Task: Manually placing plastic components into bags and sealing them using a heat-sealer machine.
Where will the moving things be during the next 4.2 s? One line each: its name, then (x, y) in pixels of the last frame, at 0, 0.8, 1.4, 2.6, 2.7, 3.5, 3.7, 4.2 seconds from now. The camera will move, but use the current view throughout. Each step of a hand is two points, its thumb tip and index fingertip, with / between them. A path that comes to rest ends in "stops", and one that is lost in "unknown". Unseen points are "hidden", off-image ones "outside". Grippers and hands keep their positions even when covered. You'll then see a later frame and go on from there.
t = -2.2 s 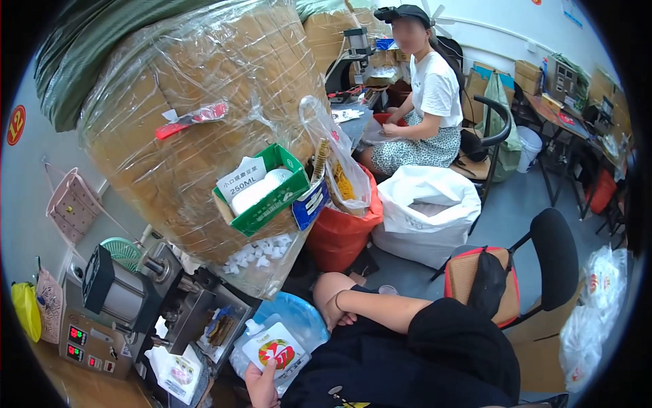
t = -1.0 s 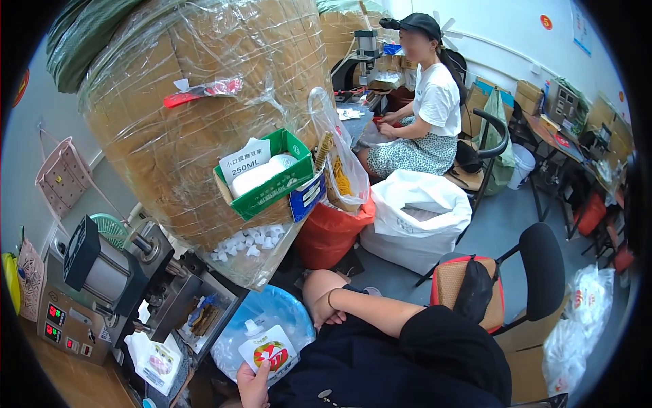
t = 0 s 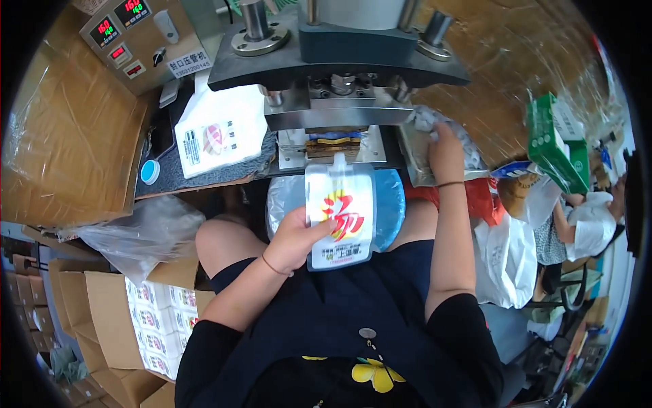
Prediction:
printed soup pouch: (340, 215) (339, 189) hidden hidden hidden hidden hidden hidden
printed soup pouch: (219, 135) (222, 134) (342, 207) (327, 197) (327, 197) (327, 197) (327, 197) hidden
printed soup pouch: hidden hidden (220, 141) (220, 141) (223, 151) (359, 249) (364, 248) (333, 190)
left hand: (335, 223)/(339, 209) (250, 171)/(230, 142) (332, 216)/(327, 216) (238, 173)/(228, 151) (244, 182)/(239, 160) (353, 235)/(359, 236) (358, 241)/(367, 239) (318, 172)/(317, 159)
right hand: (430, 140)/(435, 130) (433, 134)/(439, 130) (375, 171)/(374, 170) (415, 153)/(416, 149) (417, 152)/(418, 147) (376, 182)/(377, 180) (394, 178)/(388, 169) (427, 146)/(428, 132)

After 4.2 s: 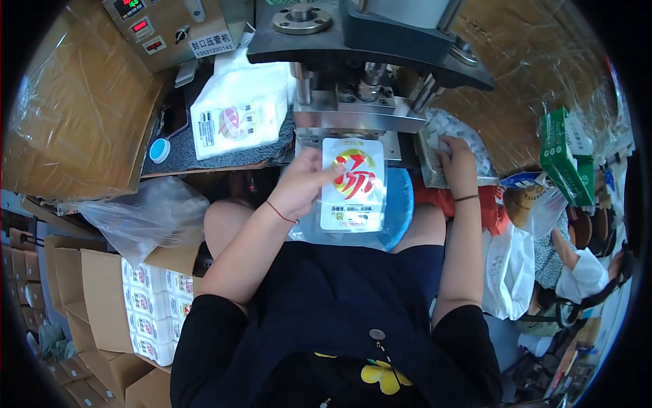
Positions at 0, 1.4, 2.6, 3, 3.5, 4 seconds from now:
printed soup pouch: (237, 119) (350, 187) (360, 210) stops
left hand: (335, 167)/(334, 154) (348, 184)/(355, 173) (256, 162)/(260, 146) (248, 158)/(247, 145) stops
right hand: (441, 152)/(443, 139) (436, 154)/(436, 136) (421, 150)/(430, 141) (421, 148)/(426, 141) (420, 147)/(426, 145) (425, 147)/(431, 145)

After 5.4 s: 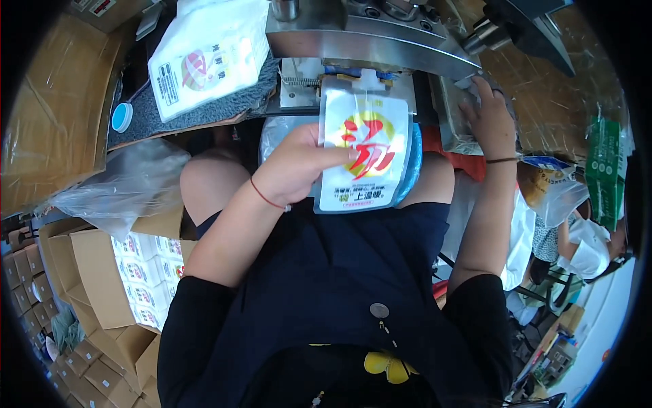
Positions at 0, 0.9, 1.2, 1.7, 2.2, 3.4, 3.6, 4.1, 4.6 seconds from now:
printed soup pouch: (364, 149) (377, 136) (377, 136) (377, 136) hidden hidden hidden hidden hidden
printed soup pouch: (204, 65) (315, 141) (360, 166) (385, 201) (358, 144) hidden hidden hidden hidden
printed soup pouch: hidden (207, 66) (207, 66) (207, 66) (207, 66) (367, 173) (354, 137) (353, 137) hidden
printed soup pouch: hidden hidden hidden hidden hidden (204, 63) (204, 63) (230, 110) (367, 193)
white plastic spout: hidden hidden (472, 102) (400, 153) hidden hidden hidden hidden hidden
left hand: (357, 154)/(367, 141) (304, 144)/(303, 143) (348, 169)/(342, 171) (376, 195)/(380, 200) (352, 136)/(356, 117) (360, 184)/(371, 170) (350, 136)/(358, 122) (233, 129)/(235, 110) (359, 184)/(365, 184)
right hand: (469, 104)/(475, 82) (459, 104)/(462, 84) (463, 106)/(469, 90) (404, 159)/(400, 147) (472, 109)/(475, 95) (463, 98)/(464, 84) (464, 110)/(464, 90) (492, 118)/(500, 106) (400, 126)/(399, 118)

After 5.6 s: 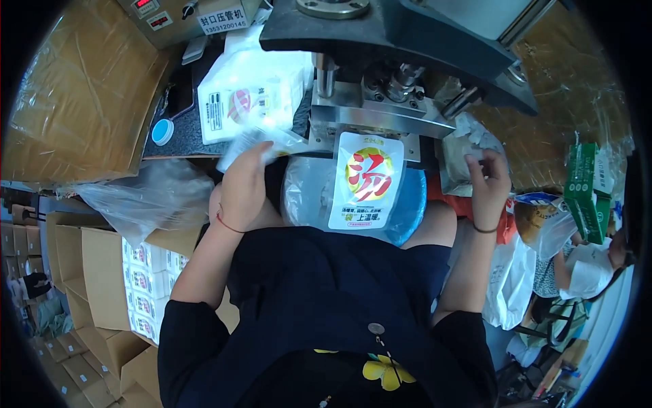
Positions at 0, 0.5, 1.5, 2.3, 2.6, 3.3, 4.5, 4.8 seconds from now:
printed soup pouch: (260, 146) (377, 220) (370, 182) (370, 182) (370, 182) hidden hidden hidden
printed soup pouch: (247, 101) (247, 101) (276, 149) (384, 223) (260, 190) (232, 218) (389, 240) (386, 229)
white plastic spout: (476, 155) (404, 178) hidden hidden hidden hidden hidden hidden
white plastic spout: hidden hidden (478, 160) hidden hidden hidden (408, 208) (430, 175)
left hand: (266, 163)/(268, 142) (367, 207)/(376, 215) (271, 168)/(271, 144) (377, 229)/(385, 221) (246, 185)/(256, 168) (220, 215)/(224, 193) (382, 238)/(386, 241) (376, 231)/(375, 234)
right hand: (474, 159)/(478, 152) (409, 169)/(413, 171) (472, 166)/(479, 157) (444, 170)/(435, 157) (428, 228)/(426, 230) (341, 222)/(337, 216) (416, 202)/(411, 197) (433, 175)/(427, 169)

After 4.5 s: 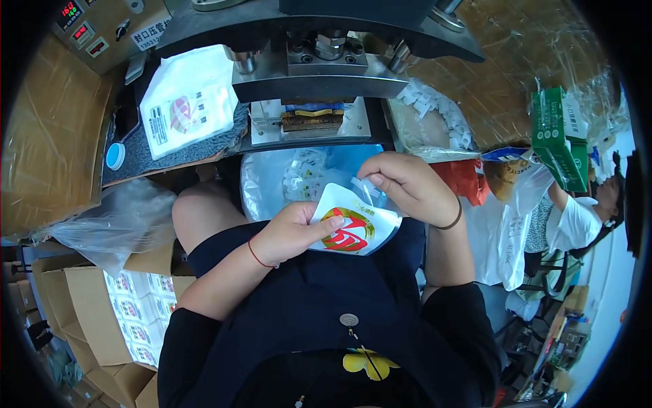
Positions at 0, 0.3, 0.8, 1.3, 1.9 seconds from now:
printed soup pouch: (351, 221) (346, 211) (350, 211) (337, 197) (320, 170)
white plastic spout: (364, 186) (381, 147) (376, 151) (342, 148) hidden
left hand: (342, 221)/(349, 223) (336, 215)/(336, 218) (336, 218)/(337, 216) (329, 214)/(338, 204) (220, 123)/(190, 97)
right hand: (371, 177)/(365, 173) (383, 146)/(377, 141) (388, 147)/(381, 136) (411, 107)/(412, 94) (414, 117)/(414, 102)

